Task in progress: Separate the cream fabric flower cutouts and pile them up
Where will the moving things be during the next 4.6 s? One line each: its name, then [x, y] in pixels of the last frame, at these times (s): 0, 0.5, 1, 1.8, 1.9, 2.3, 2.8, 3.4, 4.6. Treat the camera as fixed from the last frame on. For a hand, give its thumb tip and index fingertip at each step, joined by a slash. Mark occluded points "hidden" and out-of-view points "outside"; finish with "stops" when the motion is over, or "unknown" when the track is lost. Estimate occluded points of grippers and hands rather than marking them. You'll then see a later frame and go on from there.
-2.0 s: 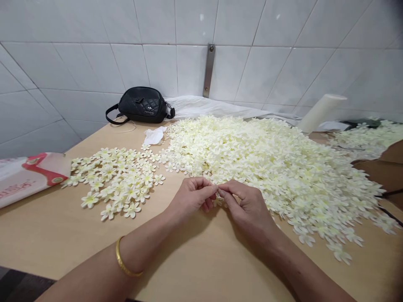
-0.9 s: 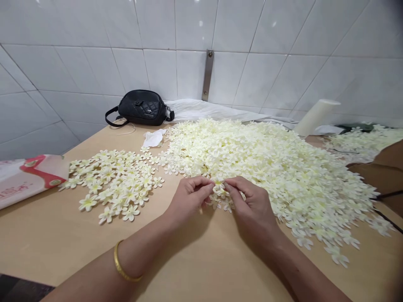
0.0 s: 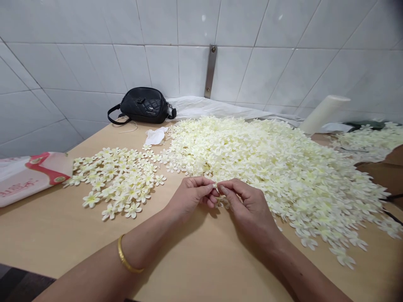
left hand: [217, 187]/[219, 192] [217, 186]/[217, 190] [220, 188]/[219, 193] [221, 188]/[218, 194] [220, 190]/[218, 195] [208, 186]/[208, 187] [210, 181]/[207, 183] [210, 186]/[209, 188] [205, 188]/[207, 192]
right hand: [225, 189]/[216, 192] [225, 189]/[218, 189] [224, 190]/[213, 191] [223, 191]/[213, 194] [222, 191]/[214, 195] [240, 180]/[235, 179] [244, 181]/[236, 179] [238, 186]/[231, 184] [234, 191]/[227, 197]

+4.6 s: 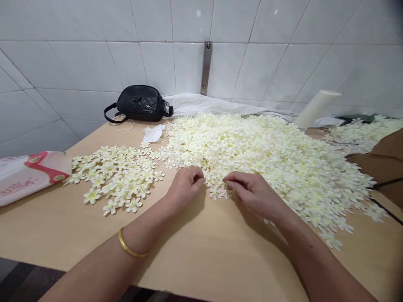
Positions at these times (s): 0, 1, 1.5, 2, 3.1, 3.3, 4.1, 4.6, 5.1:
cream fabric flower cutout: hidden hidden hidden hidden [190, 221] [190, 221] [185, 218] [184, 211] [187, 215]
left hand: [203, 182]/[205, 186] [198, 185]/[200, 188] [203, 171]/[204, 178] [172, 196]/[173, 198] [177, 230]/[186, 218] [177, 245]/[190, 226] [200, 245]/[199, 239] [203, 244]/[200, 239] [198, 249]/[201, 227]
right hand: [230, 184]/[224, 190] [223, 185]/[216, 191] [226, 184]/[218, 189] [218, 194]/[214, 195] [217, 193]/[213, 197] [215, 198]/[209, 199] [207, 228]/[183, 220] [202, 221]/[185, 222] [197, 209]/[191, 213]

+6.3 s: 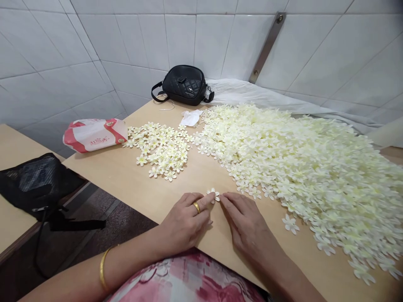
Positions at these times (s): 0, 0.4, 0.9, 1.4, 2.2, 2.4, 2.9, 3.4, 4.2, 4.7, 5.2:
cream fabric flower cutout: [214, 195] [213, 194] [213, 194] [214, 197] [227, 214] [230, 219] [245, 159] [242, 163] [242, 167] [243, 171] [240, 173]
left hand: [209, 223]/[210, 220] [215, 221]/[213, 218] [219, 220]/[215, 220] [216, 219]/[215, 221] [224, 209]/[223, 212] [227, 214]/[225, 217] [246, 163]/[241, 157] [244, 165]/[237, 169] [239, 168]/[240, 175] [245, 169]/[245, 168] [245, 176]/[246, 170]
right hand: [233, 216]/[218, 199] [231, 216]/[215, 199] [225, 204]/[214, 197] [223, 197]/[214, 194] [237, 194]/[228, 195] [238, 194]/[230, 195] [244, 165]/[240, 170] [240, 169]/[238, 175] [247, 174]/[243, 182] [250, 178]/[240, 167] [249, 178]/[239, 170]

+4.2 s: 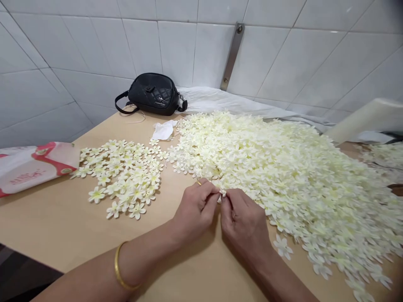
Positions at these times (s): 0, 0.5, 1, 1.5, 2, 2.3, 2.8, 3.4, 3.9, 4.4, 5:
cream fabric flower cutout: [222, 193] [223, 201] [220, 205] [215, 199] [221, 201] [223, 196] [218, 197] [214, 184] [215, 184] [219, 191] [219, 193]
left hand: [219, 195]/[221, 203] [225, 199]/[226, 195] [225, 211]/[226, 199] [211, 198]/[215, 202] [216, 201]/[226, 200] [220, 191]/[223, 198] [219, 194]/[215, 195] [210, 182]/[221, 192] [212, 181]/[225, 194] [216, 186]/[224, 202] [214, 185]/[221, 198]
right hand: [229, 200]/[226, 210] [233, 208]/[220, 195] [231, 209]/[219, 199] [231, 206]/[217, 195] [225, 204]/[219, 209] [226, 205]/[221, 199] [224, 205]/[217, 188] [226, 206]/[216, 191] [229, 200]/[219, 191] [235, 199]/[224, 197] [228, 202]/[216, 196]

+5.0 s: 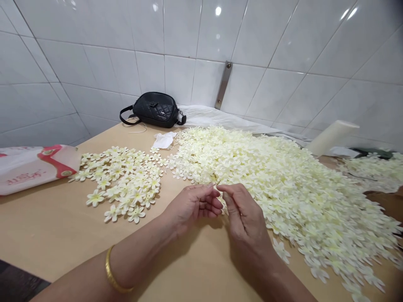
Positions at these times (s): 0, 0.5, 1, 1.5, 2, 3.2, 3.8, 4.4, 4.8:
cream fabric flower cutout: [219, 191] [218, 199] [221, 195] [223, 198] [217, 200] [218, 195] [229, 204] [224, 196] [216, 192]
left hand: [214, 184]/[220, 197] [221, 192]/[224, 189] [226, 196]/[219, 197] [224, 202]/[221, 195] [218, 196]/[213, 193] [223, 193]/[216, 201] [235, 209]/[227, 211] [229, 200]/[217, 200] [220, 189]/[215, 197]
right hand: [227, 198]/[216, 194] [224, 195]/[220, 175] [220, 197]/[221, 201] [230, 190]/[227, 199] [216, 205]/[217, 194] [225, 195]/[225, 212] [230, 189]/[229, 206] [229, 191]/[227, 211] [225, 200]/[216, 192]

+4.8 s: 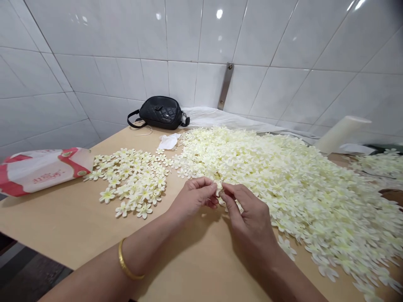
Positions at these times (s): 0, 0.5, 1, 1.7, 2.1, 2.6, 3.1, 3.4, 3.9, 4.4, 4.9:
cream fabric flower cutout: [219, 189] [217, 192] [219, 201] [220, 192] [221, 195] [223, 197] [224, 192] [222, 194] [226, 197] [221, 196] [210, 193]
left hand: [222, 186]/[217, 193] [219, 184]/[216, 197] [226, 192]/[216, 198] [219, 181]/[219, 195] [222, 191]/[218, 191] [226, 200]/[219, 196] [222, 199]/[218, 193] [222, 193]/[213, 195] [226, 195]/[225, 198] [226, 194]/[225, 199] [212, 187]/[212, 192]
right hand: [227, 196]/[218, 188] [224, 199]/[215, 204] [224, 198]/[215, 201] [226, 196]/[223, 204] [228, 194]/[225, 203] [229, 195]/[226, 204] [232, 193]/[231, 202] [234, 191]/[232, 200] [234, 191]/[230, 197] [232, 190]/[229, 200] [240, 184]/[237, 193]

